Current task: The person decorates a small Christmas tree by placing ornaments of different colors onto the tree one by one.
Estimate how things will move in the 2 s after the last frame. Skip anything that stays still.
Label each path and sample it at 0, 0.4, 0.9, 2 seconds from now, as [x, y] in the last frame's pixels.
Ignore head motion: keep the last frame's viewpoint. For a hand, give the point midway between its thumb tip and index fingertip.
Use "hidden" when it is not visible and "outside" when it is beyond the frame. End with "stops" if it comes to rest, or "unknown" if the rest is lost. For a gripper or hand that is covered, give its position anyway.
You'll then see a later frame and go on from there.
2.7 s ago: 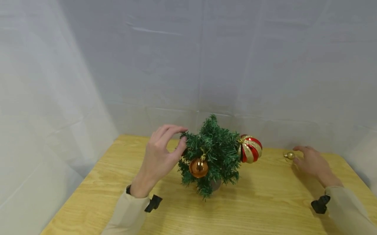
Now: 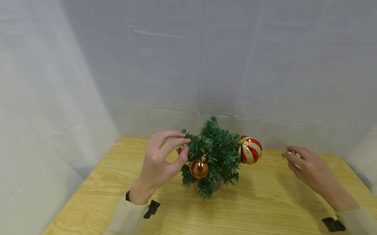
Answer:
left hand: [184, 144] [188, 150] [195, 155] unknown

